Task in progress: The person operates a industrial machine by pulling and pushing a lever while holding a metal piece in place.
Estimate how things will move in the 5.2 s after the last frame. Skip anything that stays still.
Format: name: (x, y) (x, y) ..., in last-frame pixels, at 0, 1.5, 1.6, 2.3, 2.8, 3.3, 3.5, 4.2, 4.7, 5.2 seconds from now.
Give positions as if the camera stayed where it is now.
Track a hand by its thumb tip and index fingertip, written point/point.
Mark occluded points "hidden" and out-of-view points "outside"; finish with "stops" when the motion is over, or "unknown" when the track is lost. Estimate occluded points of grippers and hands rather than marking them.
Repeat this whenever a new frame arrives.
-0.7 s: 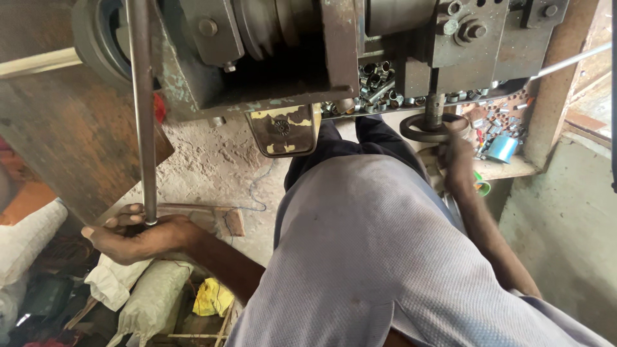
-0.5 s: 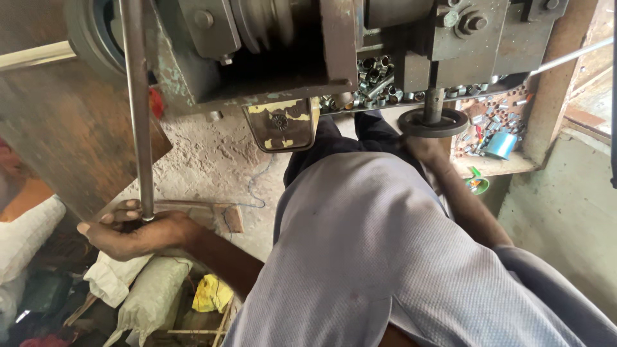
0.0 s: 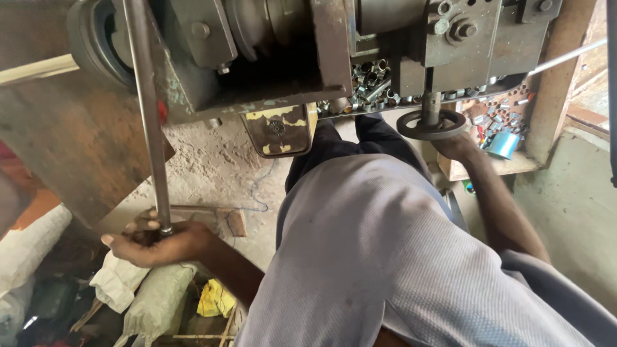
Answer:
long steel lever: (149, 116) (139, 114) (141, 114) (144, 113) (140, 111) (138, 111) (139, 111) (139, 108) (145, 110) (140, 104)
left hand: (112, 248)/(117, 230) (91, 243)/(120, 233) (91, 242)/(122, 233) (103, 238)/(113, 225) (88, 234)/(121, 229) (88, 235)/(118, 229) (87, 234)/(120, 228) (87, 233)/(117, 226) (120, 233)/(108, 232) (86, 232)/(119, 226)
right hand: (418, 134)/(417, 122) (487, 109)/(443, 113) (481, 119)/(441, 122) (409, 134)/(411, 128) (441, 140)/(433, 143) (480, 114)/(445, 119) (489, 111)/(447, 114) (403, 130)/(402, 126) (413, 135)/(406, 125) (441, 136)/(433, 136)

